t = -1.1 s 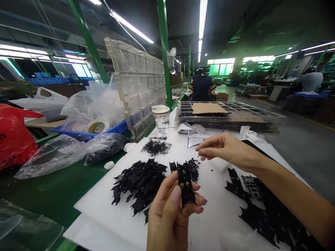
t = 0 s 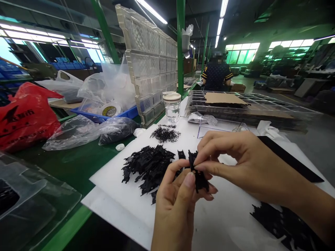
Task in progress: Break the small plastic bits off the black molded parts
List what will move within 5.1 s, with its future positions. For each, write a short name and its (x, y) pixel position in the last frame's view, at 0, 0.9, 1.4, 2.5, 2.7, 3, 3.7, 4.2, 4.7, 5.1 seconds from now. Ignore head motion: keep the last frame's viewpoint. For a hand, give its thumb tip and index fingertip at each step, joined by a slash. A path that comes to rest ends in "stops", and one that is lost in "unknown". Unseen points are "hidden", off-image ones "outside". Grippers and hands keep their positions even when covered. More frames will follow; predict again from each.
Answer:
black molded plastic part: (198, 172) (194, 171) (195, 172) (195, 172) (196, 172) (195, 173) (196, 172) (198, 173) (197, 174) (189, 169)
left hand: (192, 169)/(192, 164) (191, 166)/(193, 165) (190, 168)/(192, 167) (189, 167)/(191, 169) (190, 168)/(193, 170) (190, 168)/(193, 169) (191, 168)/(193, 170) (191, 166)/(201, 169) (189, 166)/(201, 170) (183, 164)/(188, 165)
right hand: (195, 167)/(198, 175) (191, 167)/(190, 171) (191, 166)/(193, 168) (190, 170)/(195, 170) (191, 169)/(196, 171) (191, 170)/(196, 173) (190, 166)/(194, 168) (187, 158)/(183, 165) (187, 161)/(185, 164) (201, 145)/(197, 150)

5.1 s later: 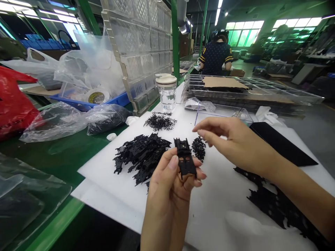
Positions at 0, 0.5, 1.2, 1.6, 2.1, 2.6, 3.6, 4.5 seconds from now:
right hand: (199, 132)/(194, 138) (205, 146)/(205, 151) (198, 140)/(196, 141) (198, 136)/(195, 137) (192, 147)/(195, 147) (195, 158)/(195, 156) (190, 157)/(192, 159) (193, 153)/(186, 155)

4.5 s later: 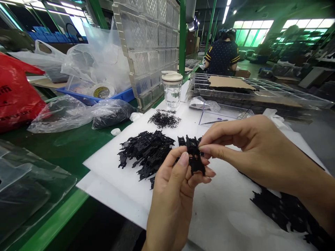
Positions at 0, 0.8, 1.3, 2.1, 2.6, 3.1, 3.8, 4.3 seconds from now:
black molded plastic part: (195, 155) (196, 156) (197, 156) (199, 158) (200, 158) (196, 158) (218, 128) (249, 134)
left hand: (188, 149)/(192, 151) (189, 152)/(195, 161) (191, 152)/(193, 160) (194, 156)/(200, 165) (193, 153)/(206, 159) (191, 152)/(201, 160) (198, 147)/(238, 117) (226, 145)/(278, 121)
right hand: (200, 151)/(193, 153) (201, 153)/(203, 161) (203, 153)/(203, 163) (203, 158)/(204, 162) (197, 145)/(186, 148) (192, 147)/(181, 148) (227, 102)/(218, 124) (259, 109)/(243, 133)

